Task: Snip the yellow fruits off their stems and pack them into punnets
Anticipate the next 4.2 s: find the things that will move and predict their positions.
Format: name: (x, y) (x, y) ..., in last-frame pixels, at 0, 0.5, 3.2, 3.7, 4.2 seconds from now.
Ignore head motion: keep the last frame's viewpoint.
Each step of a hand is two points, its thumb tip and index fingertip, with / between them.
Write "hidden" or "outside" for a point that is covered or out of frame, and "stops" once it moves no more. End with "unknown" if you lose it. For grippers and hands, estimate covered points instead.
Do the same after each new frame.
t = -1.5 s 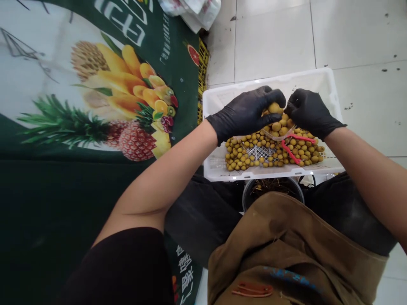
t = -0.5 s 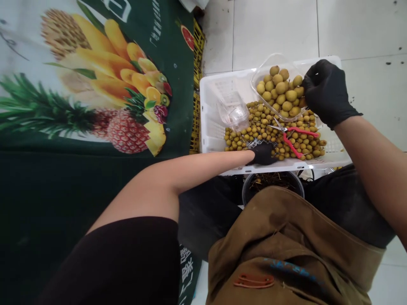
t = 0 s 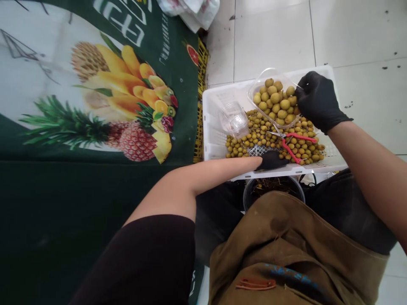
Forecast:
clear plastic punnet of yellow fruits: (275, 99) (275, 103) (378, 206) (371, 236) hidden
clear plastic punnet: (235, 121) (235, 121) (241, 126) (242, 129) (235, 122)
right hand: (294, 92)/(292, 90) (294, 97)/(292, 93) (378, 215)/(376, 216) unknown

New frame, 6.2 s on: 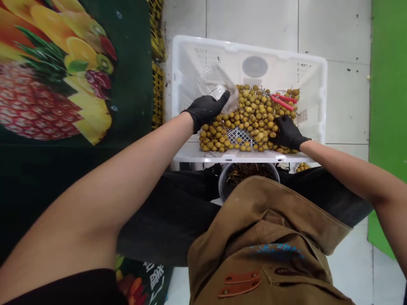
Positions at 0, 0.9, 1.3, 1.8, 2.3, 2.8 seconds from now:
clear plastic punnet: (218, 88) (220, 103) (244, 107) (258, 111) (266, 113) (266, 118)
handful of yellow fruits: (274, 129) (290, 109) (280, 94) hidden hidden hidden
left hand: (228, 96)/(220, 111) (209, 101)/(191, 87) (230, 101)/(224, 97) (245, 124)/(237, 124) (251, 137)/(245, 137) (250, 139)/(244, 139)
right hand: (271, 143)/(272, 122) (285, 102)/(277, 101) (270, 74)/(264, 83) (282, 83)/(278, 89) (258, 135)/(255, 139) (257, 118)/(258, 119)

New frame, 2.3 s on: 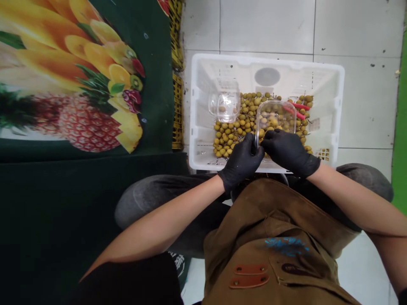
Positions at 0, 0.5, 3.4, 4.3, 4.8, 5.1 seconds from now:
clear plastic punnet: (276, 125) (276, 129) (260, 109) (264, 132) stops
left hand: (261, 148)/(256, 148) (260, 149)/(254, 150) (247, 127)/(239, 127) (258, 150)/(252, 151) stops
right hand: (268, 145)/(265, 148) (268, 131)/(268, 131) (278, 158)/(278, 158) (296, 147)/(295, 142) (280, 160)/(282, 147) unknown

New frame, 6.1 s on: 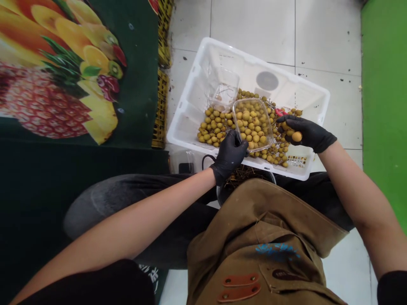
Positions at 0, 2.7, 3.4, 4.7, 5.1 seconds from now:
clear plastic punnet: (253, 125) (264, 142) (260, 132) stops
left hand: (246, 142)/(240, 143) (261, 155)/(252, 155) (253, 147)/(247, 146) (252, 149)/(244, 149) (253, 148)/(243, 149)
right hand: (282, 123)/(277, 122) (208, 111)/(219, 111) unknown

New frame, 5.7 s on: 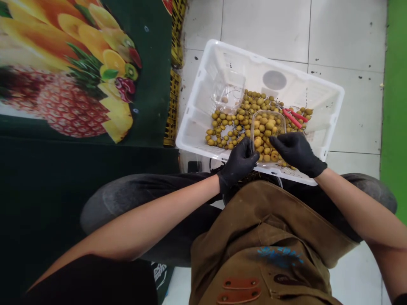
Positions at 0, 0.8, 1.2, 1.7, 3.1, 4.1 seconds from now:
right hand: (268, 137)/(289, 150) (277, 150)/(271, 152) (281, 150)/(275, 152) (270, 157)/(271, 159) (281, 124)/(275, 116) (281, 145)/(280, 149)

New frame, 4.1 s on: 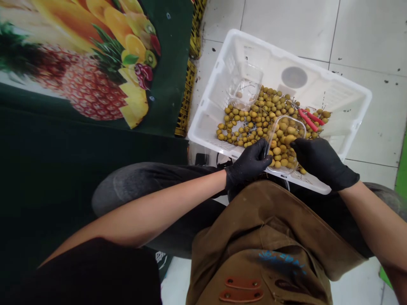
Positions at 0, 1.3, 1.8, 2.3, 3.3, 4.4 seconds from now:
clear plastic punnet: (286, 144) (229, 58) (246, 72) (277, 115) (274, 129) (271, 128)
left hand: (273, 158)/(263, 157) (223, 77)/(203, 83) (237, 92)/(220, 91) (262, 127)/(255, 126) (265, 139)/(258, 138) (260, 143)/(257, 139)
right hand: (294, 147)/(292, 150) (260, 130)/(266, 112) (268, 128)/(270, 127) unknown

